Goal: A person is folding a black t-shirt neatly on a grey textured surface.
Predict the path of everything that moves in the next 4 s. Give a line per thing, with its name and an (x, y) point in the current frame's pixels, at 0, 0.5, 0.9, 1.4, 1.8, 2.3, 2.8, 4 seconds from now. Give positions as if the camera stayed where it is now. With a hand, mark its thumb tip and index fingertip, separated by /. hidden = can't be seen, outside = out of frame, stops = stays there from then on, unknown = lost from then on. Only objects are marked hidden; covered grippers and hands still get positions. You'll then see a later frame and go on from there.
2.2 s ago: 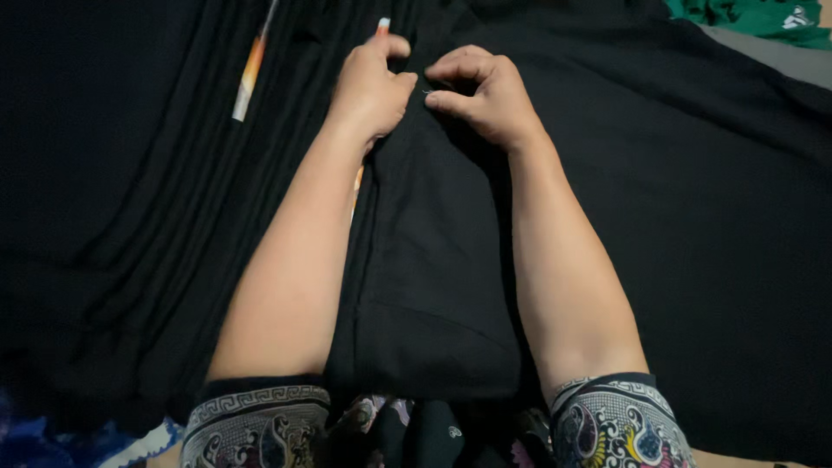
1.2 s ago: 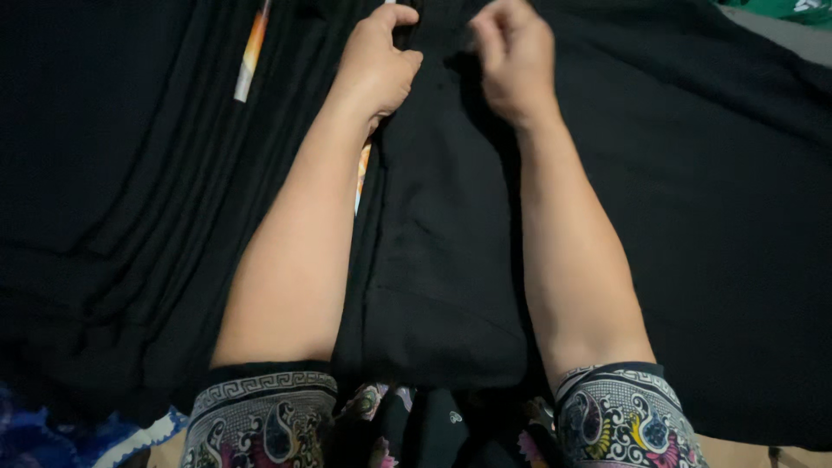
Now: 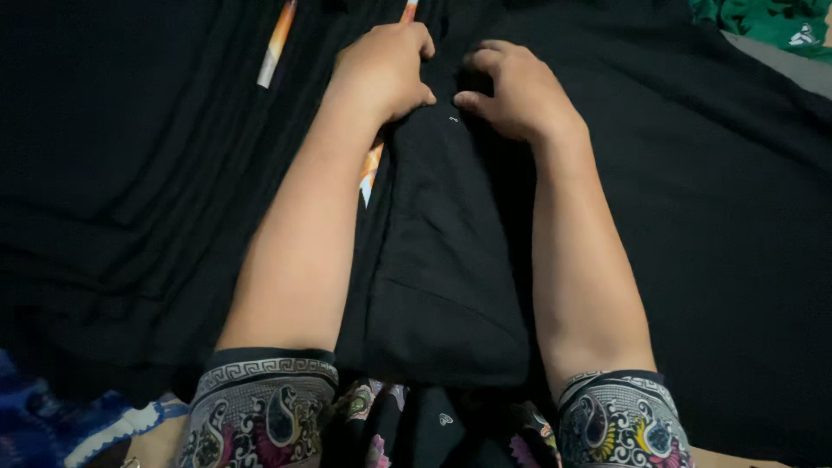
black t-shirt: (643, 195) (631, 191) (639, 196) (637, 238) (646, 236) (640, 249) (632, 271) (641, 229)
left hand: (431, 99)/(429, 53) (410, 101)/(409, 54) (409, 40)/(391, 23) (408, 261)/(399, 230) (404, 289)/(406, 250) (380, 295)/(392, 284) (376, 292)/(391, 278) (441, 355)/(456, 326)
right hand: (459, 99)/(465, 60) (419, 157)/(431, 156) (397, 189)/(382, 160) (384, 188)/(375, 156) (463, 260)/(444, 223) (430, 193)/(425, 147) (435, 210)/(431, 236) outside

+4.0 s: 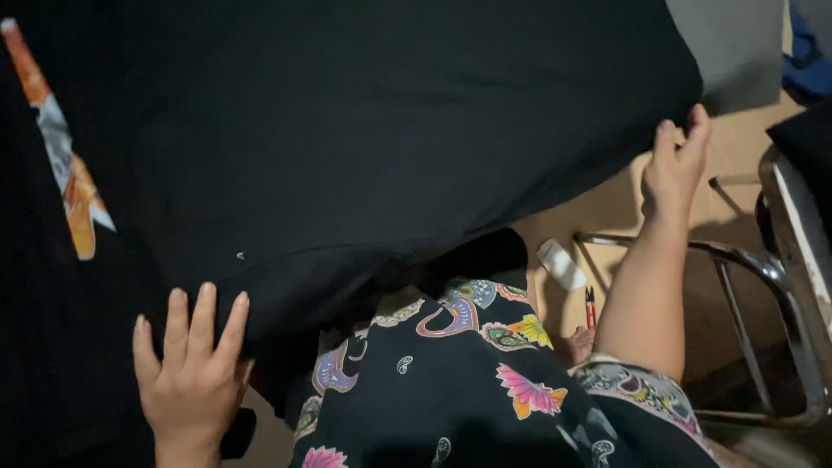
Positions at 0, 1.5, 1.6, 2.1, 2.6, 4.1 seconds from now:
black t-shirt: (390, 104) (414, 104) (424, 73) (400, 75) (372, 72) (367, 68)
left hand: (248, 344)/(246, 301) (74, 29)/(82, 84) (92, 4)/(97, 79) (90, 154)/(78, 144) (44, 197)/(18, 170) (187, 96)/(167, 62)
right hand: (674, 123)/(699, 105) (658, 106)/(636, 104) (678, 117)/(652, 130) (649, 153)/(650, 163) (630, 128)/(642, 120) (506, 23)/(516, 32)

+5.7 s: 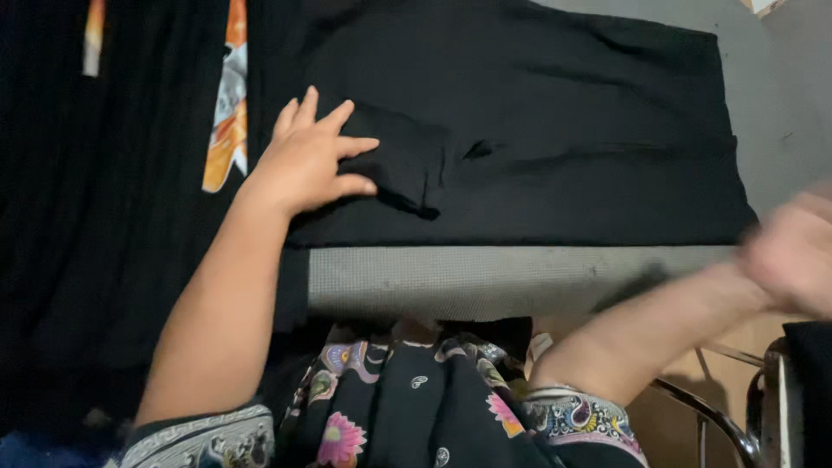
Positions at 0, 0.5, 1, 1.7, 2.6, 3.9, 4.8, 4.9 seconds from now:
black t-shirt: (494, 124) (488, 134) (561, 105) (477, 143) (480, 124) (467, 119) (480, 127) (478, 122)
left hand: (373, 188)/(376, 143) (437, 149)/(407, 35) (445, 90)/(440, 59) (437, 93)/(428, 85) (406, 102)/(413, 100) (368, 59)/(363, 47) (425, 99)/(433, 74) (404, 95)/(405, 87)
right hand: outside (457, 94)/(483, 92) (454, 97)/(459, 67) (462, 70)/(454, 66) (487, 130)/(486, 106) (509, 26)/(510, 50) (524, 87)/(519, 84) (575, 66)/(555, 71)

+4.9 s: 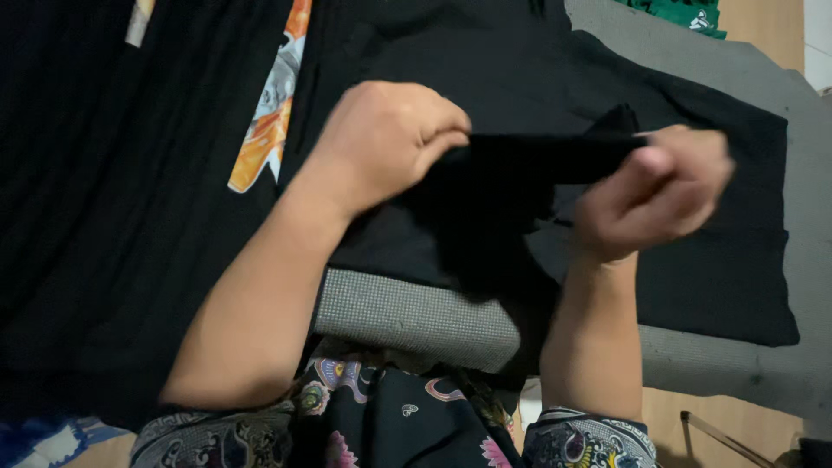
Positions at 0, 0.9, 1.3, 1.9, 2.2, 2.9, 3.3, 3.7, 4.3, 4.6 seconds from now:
black t-shirt: (526, 169) (529, 168) (524, 163) (518, 166) (511, 165) (517, 168) (499, 157) (492, 157) (489, 185) (514, 172)
left hand: (463, 137)/(466, 128) (481, 142)/(435, 140) (388, 86)/(369, 92) (387, 82)/(366, 82) (391, 92)/(386, 81) (394, 23)/(386, 53) (378, 97)/(376, 34) (380, 98)/(372, 45) (465, 202)/(487, 128) (445, 97)/(450, 75)
right hand: (672, 160)/(643, 155) (668, 121)/(647, 126) (568, 118)/(588, 139) (545, 126)/(546, 138) (516, 128)/(536, 81) (561, 200)/(560, 195) (513, 198)/(538, 193) (506, 204)/(510, 196) (488, 144)/(475, 130) (576, 149)/(556, 119)

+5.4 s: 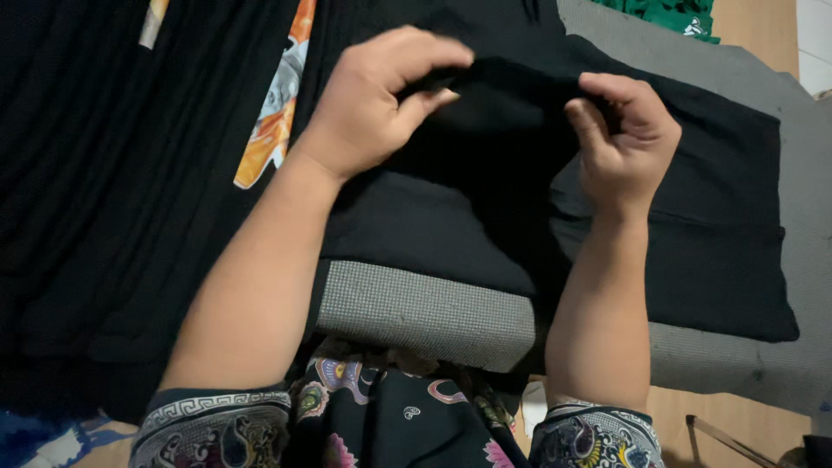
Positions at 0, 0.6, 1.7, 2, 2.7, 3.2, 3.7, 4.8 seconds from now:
left hand: (453, 88)/(469, 61) (448, 136)/(436, 116) (432, 35)/(421, 7) (393, 12)/outside (419, 123)/(415, 104) (373, 105)/(360, 80) (380, 108)/(378, 80) (368, 115)/(384, 88)
right hand: (574, 98)/(589, 80) (584, 113)/(595, 118) (607, 77)/(605, 82) (538, 146)/(537, 100) (553, 133)/(554, 75) (531, 177)/(549, 179) (528, 186)/(534, 182) (528, 192)/(531, 184)

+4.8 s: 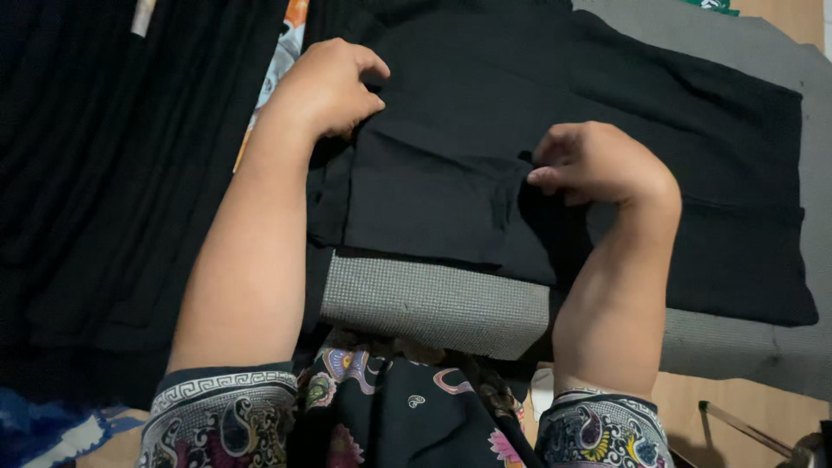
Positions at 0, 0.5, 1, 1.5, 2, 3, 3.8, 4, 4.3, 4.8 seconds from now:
black t-shirt: (507, 149) (510, 148) (544, 113) (533, 167) (533, 181) (564, 159) (586, 164) (569, 123) (571, 122) (574, 133)
left hand: (369, 103)/(385, 74) (371, 85)/(371, 52) (443, 232)/(463, 141) (311, 241)/(301, 221) (300, 210)/(286, 243) (456, 146)/(432, 103) (558, 175)/(543, 151) (546, 157)/(530, 153) (553, 159)/(544, 158) (572, 171)/(551, 172)
right hand: (534, 177)/(538, 169) (542, 172)/(529, 160) (474, 189)/(478, 180) (386, 125)/(388, 94) (388, 64)/(414, 61) (571, 243)/(576, 211) (629, 183)/(627, 177) (548, 162)/(555, 149) (559, 168)/(565, 168) (605, 192)/(615, 184)

